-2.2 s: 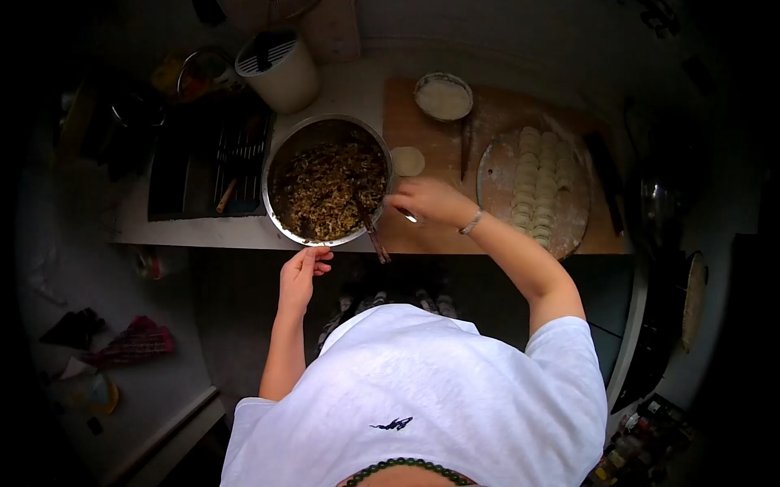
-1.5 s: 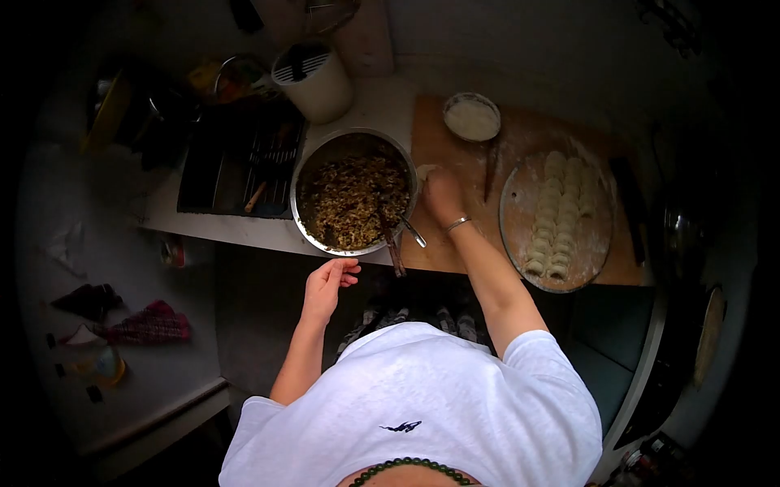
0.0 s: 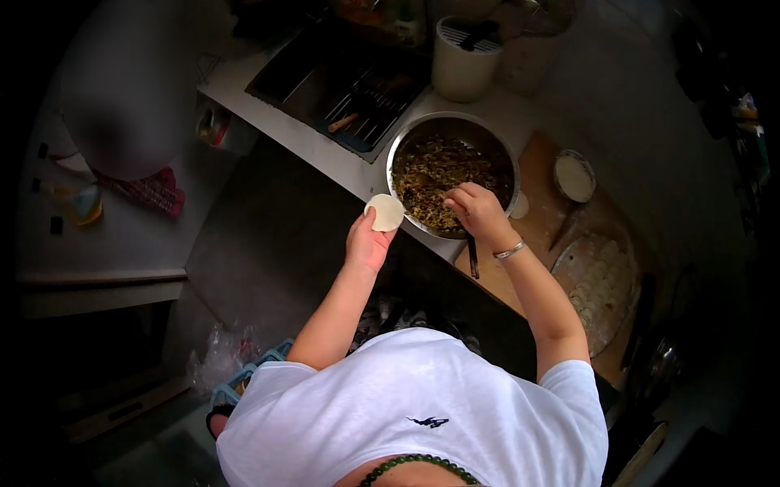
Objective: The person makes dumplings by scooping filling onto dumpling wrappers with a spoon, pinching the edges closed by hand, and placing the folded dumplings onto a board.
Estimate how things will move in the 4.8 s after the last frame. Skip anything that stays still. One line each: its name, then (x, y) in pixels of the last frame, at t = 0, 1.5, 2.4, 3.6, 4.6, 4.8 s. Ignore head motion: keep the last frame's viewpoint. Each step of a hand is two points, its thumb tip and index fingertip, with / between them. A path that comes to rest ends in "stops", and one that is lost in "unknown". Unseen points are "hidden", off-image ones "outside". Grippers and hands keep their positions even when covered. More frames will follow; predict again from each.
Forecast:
metal spoon: (444, 200) (512, 107) (491, 155) (451, 227) (458, 198) (436, 192)
pair of dark wooden chopsticks: (472, 251) (534, 138) (517, 154) stops
white dumpling wrapper: (385, 212) (403, 223) (394, 223) (388, 208) stops
left hand: (370, 206)/(382, 199) (393, 216)/(402, 215) (384, 215)/(393, 215) (374, 200)/(388, 195) stops
right hand: (448, 202)/(452, 198) (532, 116)/(524, 115) (518, 161)/(510, 159) (461, 241)/(457, 229) (466, 217)/(462, 204) (451, 202)/(450, 195)

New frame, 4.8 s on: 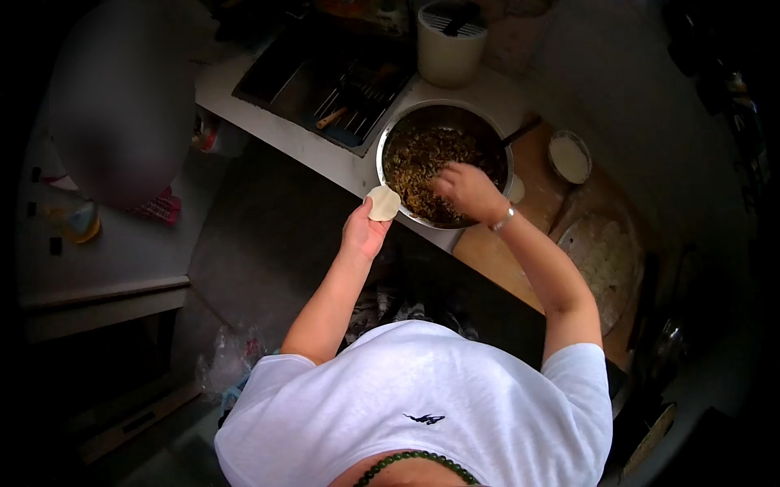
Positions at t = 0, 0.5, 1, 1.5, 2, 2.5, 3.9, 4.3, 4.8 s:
metal spoon: (430, 184) (451, 186) (435, 167) (457, 208) (479, 172) (488, 168) (447, 184) (429, 209) (451, 217)
white dumpling wrapper: (383, 203) (382, 203) (381, 202) (382, 203) (382, 203) (382, 201) (370, 200) (357, 200) (378, 206)
right hand: (447, 194)/(445, 186) (461, 202)/(461, 197) (445, 173)/(443, 169) (475, 206)/(471, 204) (493, 159)/(487, 166) (502, 151)/(499, 159) (452, 192)/(455, 198) (443, 219)/(440, 219) (472, 216)/(468, 223)

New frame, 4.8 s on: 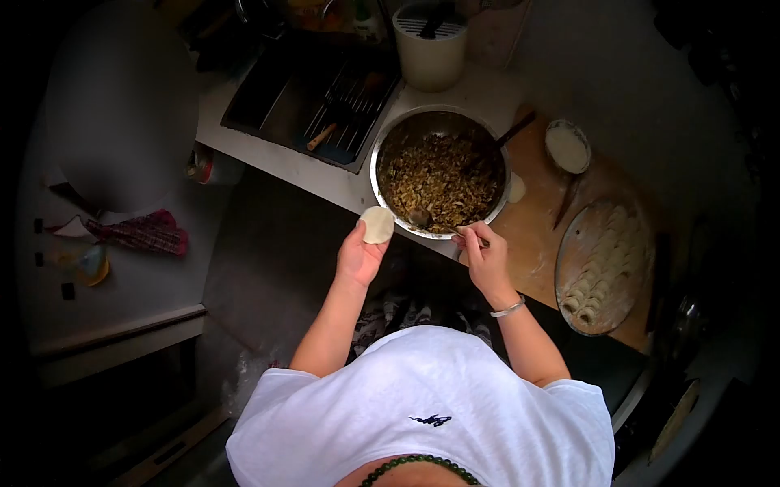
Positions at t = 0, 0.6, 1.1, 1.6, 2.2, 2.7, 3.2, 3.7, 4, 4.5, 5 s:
metal spoon: (450, 229) (394, 163) (397, 180) (421, 198) (445, 209) (424, 232) (473, 210) (480, 198) (472, 194) (468, 194) (473, 202)
white dumpling wrapper: (377, 224) (375, 215) (373, 212) (375, 217) (388, 220) (385, 220) (374, 217) (397, 193) (422, 183) (437, 167) (436, 172)
left hand: (359, 219)/(375, 210) (358, 210)/(373, 200) (356, 208)/(371, 198) (358, 213)/(372, 203) (372, 216)/(385, 206) (368, 215)/(382, 205) (358, 212)/(371, 202) (381, 189)/(395, 180) (402, 177)/(418, 168) (412, 158)/(433, 149) (414, 159)/(436, 157)
right hand: (471, 226)/(467, 233) (403, 161)/(402, 156) (407, 178)/(405, 174) (439, 217)/(430, 209) (453, 230)/(450, 222) (434, 243)/(434, 238) (493, 200)/(480, 203) (510, 191)/(497, 195) (495, 219)/(491, 209) (488, 235)/(482, 221) (505, 236)/(495, 227)

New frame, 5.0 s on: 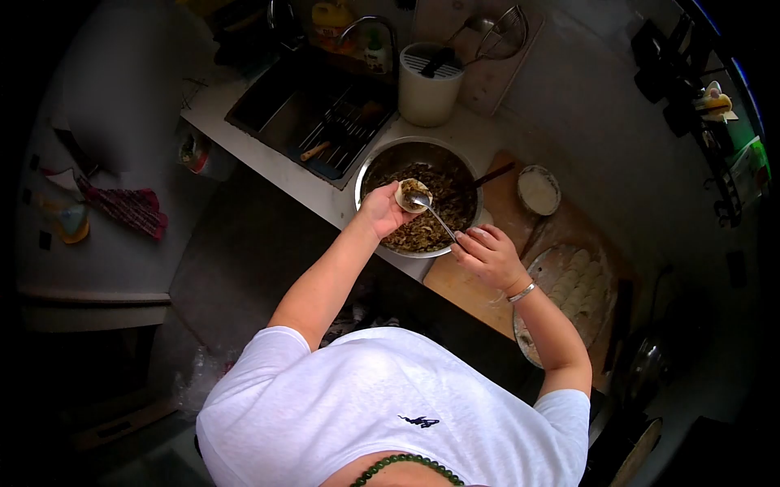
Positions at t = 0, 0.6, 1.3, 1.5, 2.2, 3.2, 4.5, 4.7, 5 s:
metal spoon: (441, 223) (474, 202) (446, 231) (455, 222) (460, 210) (477, 198) (469, 206) (460, 213) (466, 203)
white dumpling wrapper: (413, 196) (400, 195) (398, 188) (396, 180) (412, 180) (412, 189) (415, 187) (416, 189) (418, 193)
left hand: (395, 182)/(415, 183) (382, 181)/(405, 182) (380, 173)/(402, 176) (376, 165)/(398, 169) (394, 164)/(415, 168) (396, 171)/(419, 176) stops
right hand: (466, 256)/(457, 246) (504, 218)/(493, 213) (471, 258)/(463, 251) (478, 254)/(470, 245) (488, 235)/(483, 229) (513, 207)/(501, 207) (507, 215)/(493, 214) (498, 215)/(487, 217) (502, 206)/(490, 208)

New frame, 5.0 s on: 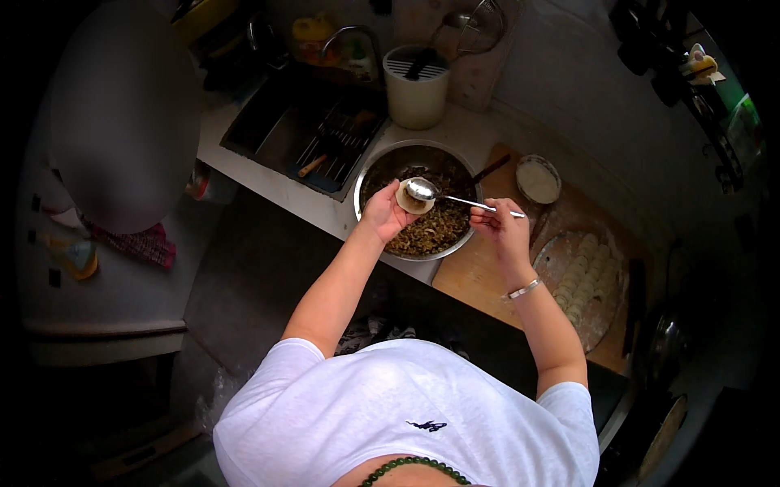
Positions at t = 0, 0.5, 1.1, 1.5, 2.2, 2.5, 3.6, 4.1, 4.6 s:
metal spoon: (462, 201) (446, 265) stops
white dumpling wrapper: (416, 196) (398, 188) (453, 220) (473, 233) (464, 246) (450, 243) (491, 225) (497, 246) (495, 234)
left hand: (396, 180)/(417, 180) (380, 175)/(404, 173) (439, 217)/(458, 197) (468, 236)/(485, 215) (459, 251)/(480, 214) (455, 250)/(470, 190) (472, 227)/(473, 200) (484, 245)/(490, 216) (490, 241)/(491, 194)
right hand: (499, 199)/(488, 204) (481, 238)/(481, 237) (468, 243)/(469, 231) (474, 241)/(487, 235) (459, 237)/(477, 224) (458, 240)/(467, 226) (500, 224)/(506, 218) (499, 236)/(507, 226) (502, 229)/(510, 219)

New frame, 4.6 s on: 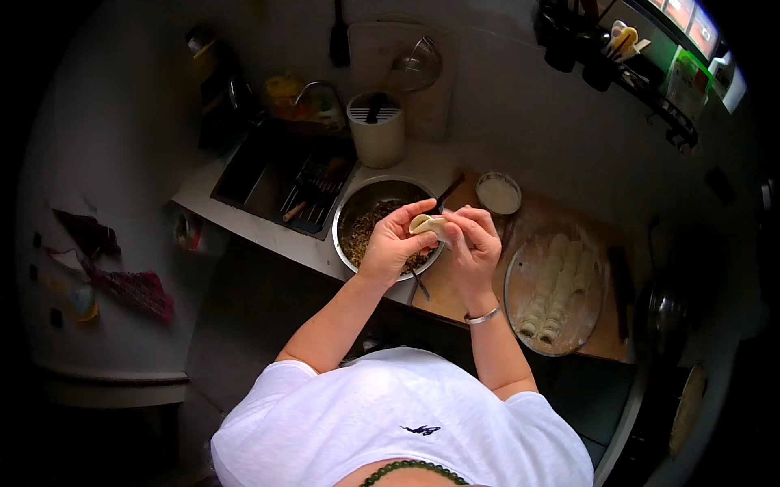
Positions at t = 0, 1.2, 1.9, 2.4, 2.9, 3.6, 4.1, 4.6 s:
white dumpling wrapper: (429, 226) (450, 237) (493, 269) (545, 299) (578, 302) (578, 292) (578, 292) hidden
white dumpling wrapper: hidden hidden (455, 237) (455, 237) (455, 237) (455, 237) (454, 237) (474, 266)
left hand: (436, 240)/(433, 203) (452, 235)/(462, 231) (498, 259)/(504, 259) (544, 299)/(550, 294) (565, 321)/(566, 307) (487, 326)/(491, 317) (456, 313)/(458, 301) (453, 259)/(477, 250)
right hand: (443, 227)/(448, 218) (459, 222)/(461, 214) (499, 248)/(501, 251) (546, 308)/(551, 289) (583, 310)/(586, 302) (477, 266)/(480, 257) (464, 235)/(464, 233) (487, 264)/(487, 261)

